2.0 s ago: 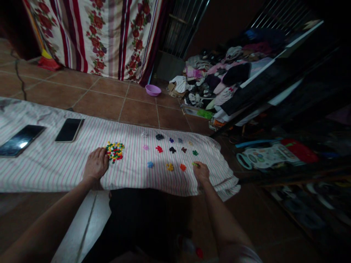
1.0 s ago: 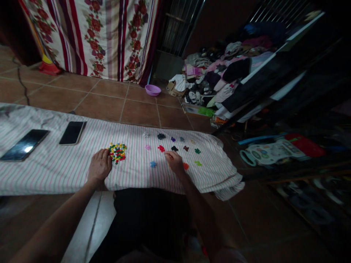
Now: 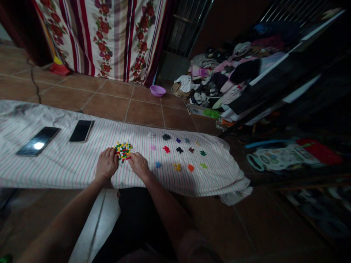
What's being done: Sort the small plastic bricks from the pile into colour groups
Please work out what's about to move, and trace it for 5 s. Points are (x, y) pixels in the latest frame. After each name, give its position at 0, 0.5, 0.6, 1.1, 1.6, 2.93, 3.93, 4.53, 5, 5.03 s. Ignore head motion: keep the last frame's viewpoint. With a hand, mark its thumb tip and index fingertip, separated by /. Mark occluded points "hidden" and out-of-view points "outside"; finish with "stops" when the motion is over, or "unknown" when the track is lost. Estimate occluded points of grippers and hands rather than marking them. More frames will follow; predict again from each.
small red brick: (129, 158) (131, 159) (133, 159) (144, 155) (171, 152) (169, 151) hidden hidden hidden hidden
small red brick: hidden hidden hidden hidden hidden hidden (131, 155) (133, 155) (139, 155) (140, 155)
right hand: (128, 160)/(127, 158) (131, 161)/(129, 158) (133, 161)/(130, 158) (143, 157)/(142, 155) (171, 153)/(168, 150) (171, 153)/(168, 148) (140, 155)/(136, 153) (134, 157)/(132, 156) (141, 158)/(138, 155) (141, 158)/(139, 155)

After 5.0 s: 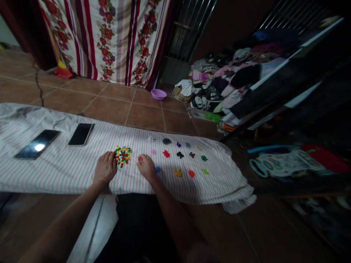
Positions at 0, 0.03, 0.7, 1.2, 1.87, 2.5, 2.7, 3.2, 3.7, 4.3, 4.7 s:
small red brick: (139, 159) (140, 159) (164, 154) (170, 154) (169, 154) (169, 155) (169, 155) hidden hidden hidden hidden
right hand: (140, 162)/(138, 159) (141, 162)/(138, 159) (166, 154)/(163, 151) (173, 154)/(170, 151) (170, 155)/(167, 151) (170, 158)/(167, 151) (170, 158)/(167, 151) (162, 153)/(158, 150) (136, 160)/(131, 158) (129, 162)/(124, 159) (129, 163)/(125, 161)

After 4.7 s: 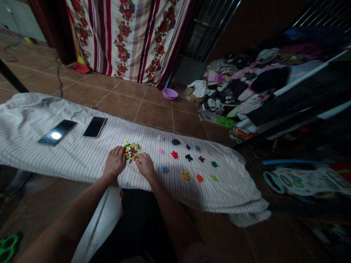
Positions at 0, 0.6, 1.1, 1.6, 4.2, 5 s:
small dark green brick: hidden (135, 159) (136, 158) (139, 156) (211, 164) hidden
right hand: (137, 160)/(134, 157) (137, 161)/(135, 159) (137, 160)/(134, 158) (139, 158)/(138, 155) (213, 166)/(210, 162) (152, 158)/(148, 155)

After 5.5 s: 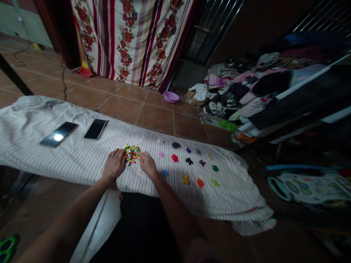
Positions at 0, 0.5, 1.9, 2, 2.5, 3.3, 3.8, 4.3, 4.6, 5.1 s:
small dark green brick: hidden hidden (137, 153) (138, 153) (143, 155) (173, 163) (199, 167) (218, 171) stops
right hand: (141, 158)/(136, 154) (140, 155)/(135, 152) (138, 154)/(137, 152) (138, 155)/(137, 153) (144, 158)/(143, 155) (175, 163)/(171, 164) (201, 170)/(197, 166) (218, 174)/(217, 171) stops

